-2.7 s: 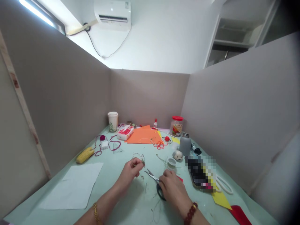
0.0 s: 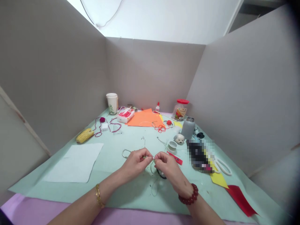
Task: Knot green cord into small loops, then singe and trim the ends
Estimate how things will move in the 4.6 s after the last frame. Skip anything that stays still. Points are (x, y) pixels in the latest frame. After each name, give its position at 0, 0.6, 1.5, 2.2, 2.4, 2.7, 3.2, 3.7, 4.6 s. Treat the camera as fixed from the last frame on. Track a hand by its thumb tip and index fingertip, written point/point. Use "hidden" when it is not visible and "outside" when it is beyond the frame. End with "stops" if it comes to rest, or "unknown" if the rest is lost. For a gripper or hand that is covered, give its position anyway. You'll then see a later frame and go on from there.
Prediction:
green cord loop: (153, 164) (160, 162) (177, 124) hidden hidden hidden hidden hidden hidden
green cord loop: hidden hidden (128, 155) (165, 158) (166, 160) (161, 158) (159, 164) (159, 164) (156, 165)
left hand: (152, 158)/(151, 162) (143, 144)/(148, 153) (134, 145)/(133, 143) (160, 150)/(160, 156) (163, 153)/(160, 158) (157, 150)/(153, 156) (154, 153)/(151, 159) (154, 159)/(153, 165) (155, 161)/(153, 165)
right hand: (156, 161)/(156, 163) (159, 156)/(162, 160) (180, 121)/(183, 126) (171, 150)/(169, 144) (169, 153)/(168, 148) (167, 153)/(166, 157) (163, 160)/(165, 161) (163, 160)/(165, 163) (160, 162)/(163, 165)

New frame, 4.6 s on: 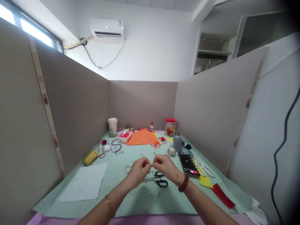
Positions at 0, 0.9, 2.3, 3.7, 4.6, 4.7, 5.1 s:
green cord loop: (152, 167) (149, 160) (149, 159) stops
left hand: (151, 165)/(150, 168) (147, 157)/(145, 160) (150, 154)/(149, 158) (150, 161)/(152, 161) (147, 162)/(153, 158) (146, 162)/(153, 159) (149, 155)/(149, 157)
right hand: (155, 166)/(157, 166) (155, 156)/(155, 160) (152, 156)/(151, 157) (155, 154)/(153, 155) (155, 153)/(154, 155) (155, 153)/(154, 154) (152, 155)/(150, 158)

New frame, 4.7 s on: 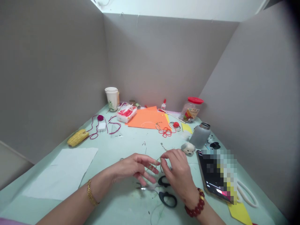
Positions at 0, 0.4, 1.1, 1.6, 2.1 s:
green cord loop: (160, 164) (158, 169) (154, 162) (148, 152) (138, 125)
left hand: (148, 173)/(159, 166) (155, 162)/(153, 162) (151, 158)/(149, 159) (142, 149)/(141, 151) (134, 123)/(134, 125)
right hand: (165, 158)/(163, 160) (159, 163)/(155, 167) (159, 159)/(161, 166) (152, 151)/(153, 154) (139, 120)/(140, 120)

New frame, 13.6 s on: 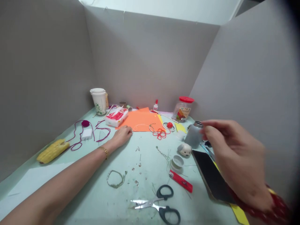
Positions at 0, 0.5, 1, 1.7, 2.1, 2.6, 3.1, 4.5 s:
orange-red cord: (160, 133) (160, 133) (160, 133) (160, 133) (160, 133) (160, 133) (160, 133) (175, 123)
left hand: (131, 133)/(132, 135) (128, 141)/(130, 144) (124, 149)/(127, 152) (149, 136)/(148, 136) (146, 131)/(147, 130) (122, 129)/(123, 131) (124, 125)/(126, 126) (156, 135)/(156, 136)
right hand: (207, 129)/(202, 125) (172, 115)/(170, 116) (149, 126)/(151, 125) unknown

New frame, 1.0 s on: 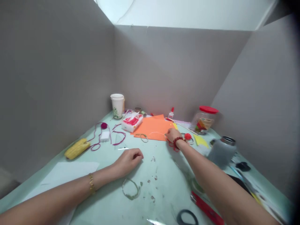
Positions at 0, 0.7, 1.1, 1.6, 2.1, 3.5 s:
orange-red cord: (174, 146) (174, 146) (174, 146) (174, 146) (174, 146) (198, 135)
left hand: (141, 156)/(143, 160) (165, 145)/(164, 145) (163, 140)/(164, 139) (138, 135)/(139, 137) (141, 132)/(143, 132) (174, 146)/(173, 146)

